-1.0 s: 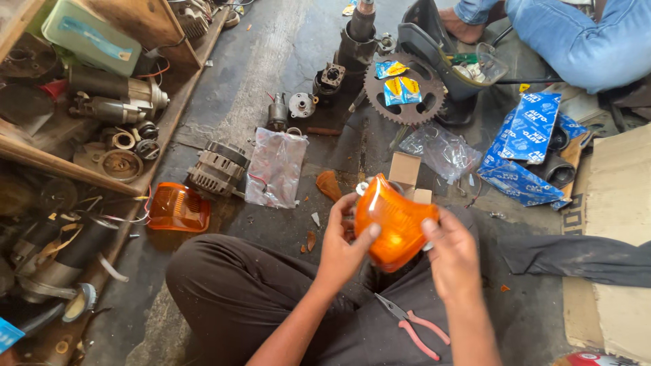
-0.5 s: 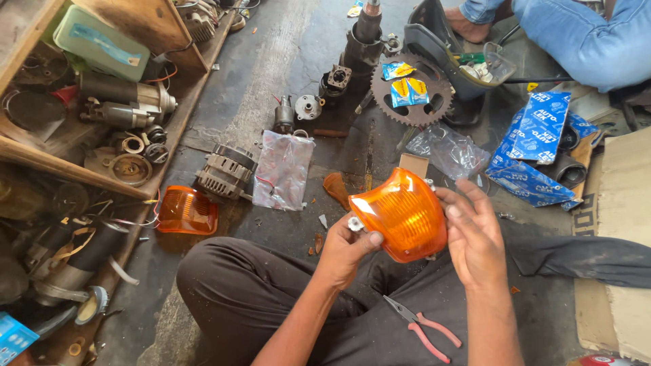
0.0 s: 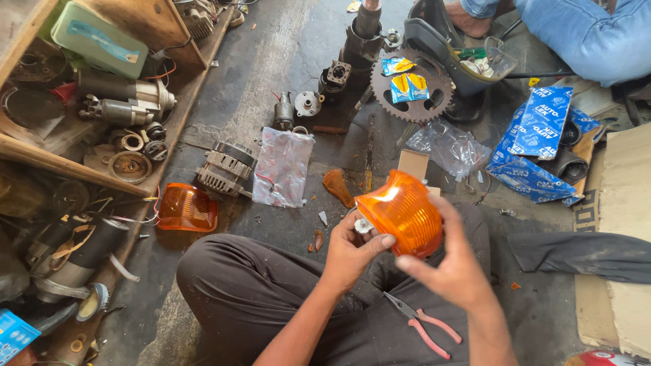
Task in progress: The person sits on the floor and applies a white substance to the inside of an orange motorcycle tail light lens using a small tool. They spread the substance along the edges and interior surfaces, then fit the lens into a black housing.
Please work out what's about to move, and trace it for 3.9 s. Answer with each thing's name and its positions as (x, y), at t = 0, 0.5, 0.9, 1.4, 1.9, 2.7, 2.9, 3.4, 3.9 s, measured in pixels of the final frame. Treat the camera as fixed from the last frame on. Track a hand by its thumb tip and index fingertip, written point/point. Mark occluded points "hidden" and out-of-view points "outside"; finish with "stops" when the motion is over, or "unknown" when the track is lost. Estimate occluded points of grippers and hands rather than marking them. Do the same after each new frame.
orange tail light lens with white backing: (401, 213) (403, 240) (397, 240) (417, 223) (404, 229) (413, 217) stops
left hand: (389, 239)/(385, 213) (391, 237)/(381, 208) (384, 234)/(378, 215) (387, 242)/(384, 228) (381, 236)/(376, 225) (384, 221)/(376, 212) (379, 219)/(370, 200) (377, 215)/(376, 203) (380, 214)/(377, 193)
right hand: (401, 262)/(431, 199) (418, 254)/(407, 229) (403, 266)/(406, 226) (391, 265)/(444, 215) (384, 264)/(422, 216) (393, 247)/(443, 210) (394, 243)/(447, 212) (399, 242)/(453, 216) (399, 243)/(449, 216)

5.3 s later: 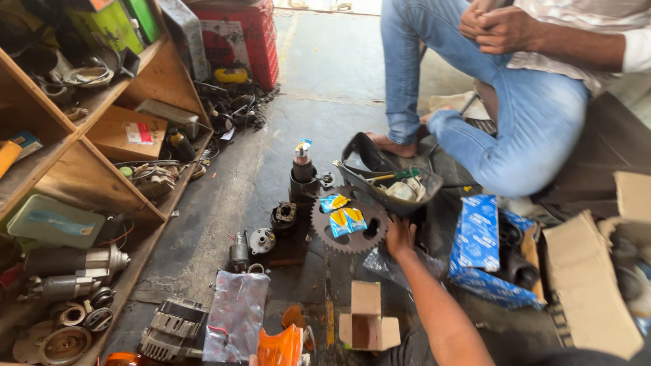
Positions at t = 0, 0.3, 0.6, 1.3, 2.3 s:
orange tail light lens with white backing: (281, 349) (283, 346) (291, 348) (296, 355) (352, 313)
black plastic light housing frame: (409, 220) (408, 202) (401, 157) (409, 132) (392, 312)
left hand: (256, 330)/(283, 316) (261, 332)/(287, 319) (264, 332)/(289, 318) (255, 348)/(279, 323) (296, 295)/(319, 288)
right hand: (380, 214)/(384, 199) (384, 204)/(377, 193) (381, 193)/(382, 182) (472, 196)/(455, 179) (464, 338)/(453, 344)

